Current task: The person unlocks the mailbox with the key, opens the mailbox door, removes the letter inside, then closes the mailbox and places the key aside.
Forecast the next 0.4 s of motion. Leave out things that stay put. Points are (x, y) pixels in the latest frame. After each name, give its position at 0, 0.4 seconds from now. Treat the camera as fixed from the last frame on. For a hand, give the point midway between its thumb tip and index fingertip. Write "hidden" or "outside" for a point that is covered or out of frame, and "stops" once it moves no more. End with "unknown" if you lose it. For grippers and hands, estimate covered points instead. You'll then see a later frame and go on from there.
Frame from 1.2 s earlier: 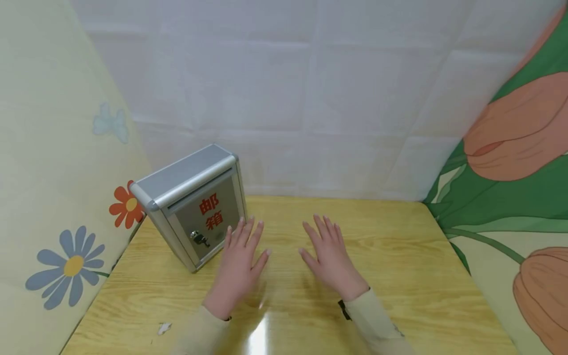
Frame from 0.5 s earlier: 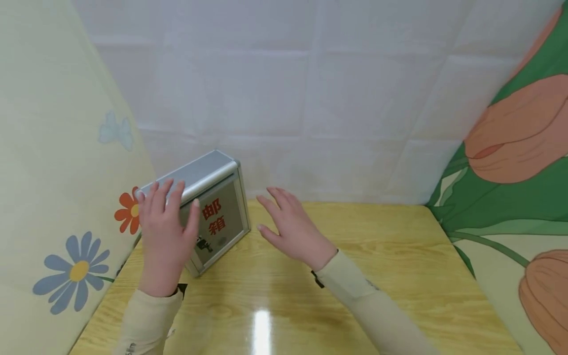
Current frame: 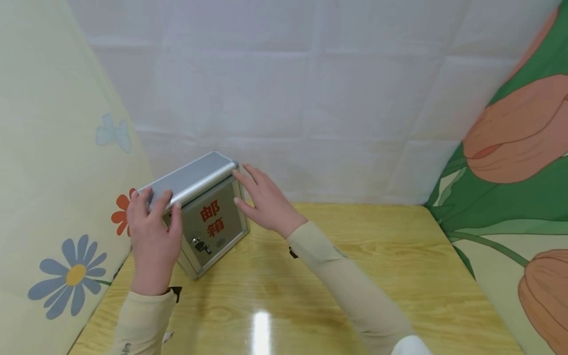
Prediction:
right hand: (234, 184) (217, 178)

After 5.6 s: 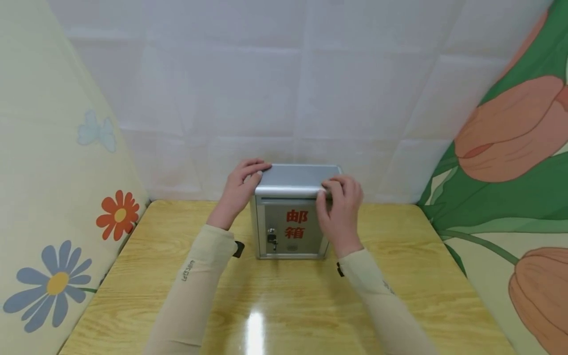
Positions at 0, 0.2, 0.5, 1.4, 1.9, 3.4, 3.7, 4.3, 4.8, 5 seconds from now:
bunch of black-headed keys: (272, 238) (272, 238) (272, 238) (271, 238) (271, 238) (272, 237) (273, 238) (275, 248) (279, 253) (279, 255)
right hand: (324, 190) (315, 207) (287, 238) (271, 242) (270, 241) (272, 246) (272, 247) (276, 258) (279, 263) (280, 264)

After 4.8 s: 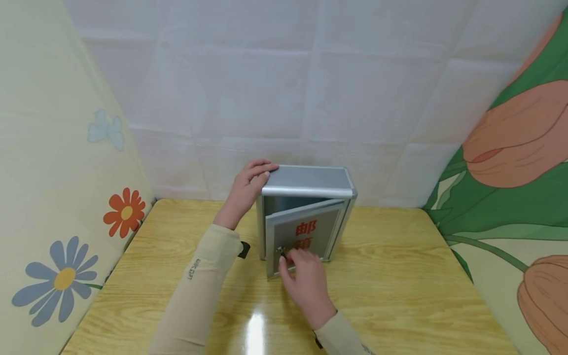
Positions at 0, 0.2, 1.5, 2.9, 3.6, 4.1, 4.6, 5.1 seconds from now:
bunch of black-headed keys: (284, 254) (284, 256) (282, 252) (314, 288) hidden hidden hidden hidden
right hand: (284, 264) (285, 265) (272, 226) (305, 264) (364, 274) (395, 265) (419, 250) (419, 246)

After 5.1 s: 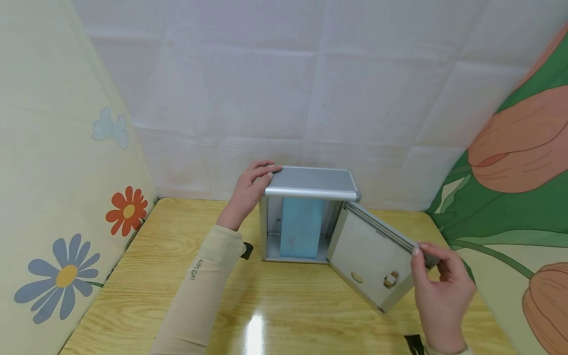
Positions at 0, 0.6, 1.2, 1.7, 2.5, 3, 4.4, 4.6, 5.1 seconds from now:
light blue envelope: (301, 228) (301, 228) (301, 228) (301, 228) (300, 227) (299, 227) (302, 231) (307, 234) (315, 244)
right hand: (424, 250) (398, 252) (316, 246) (307, 234) (313, 224) (314, 223) (317, 231) (322, 235) (334, 252)

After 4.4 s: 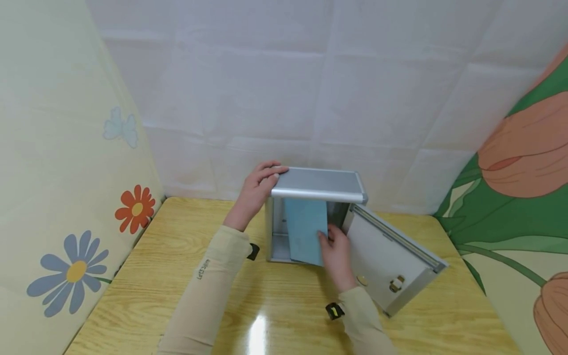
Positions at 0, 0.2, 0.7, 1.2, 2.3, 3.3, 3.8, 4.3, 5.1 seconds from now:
light blue envelope: (307, 232) (312, 235) (321, 245) (327, 268) (309, 304) (305, 298) stops
right hand: (322, 232) (328, 237) (340, 254) (336, 274) (310, 323) (307, 316) (306, 310) (307, 291) (351, 254)

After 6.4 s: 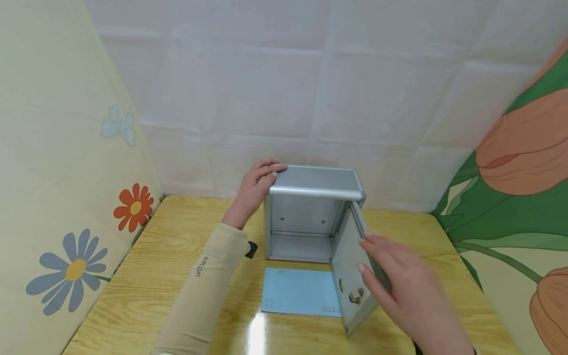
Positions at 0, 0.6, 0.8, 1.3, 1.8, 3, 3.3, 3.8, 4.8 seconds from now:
bunch of black-headed keys: hidden (325, 296) (311, 288) (291, 265) (282, 246) (282, 239) stops
right hand: (361, 257) (335, 249) (320, 243) (303, 225) (299, 211) (298, 231) (290, 244) (284, 241) (281, 243)

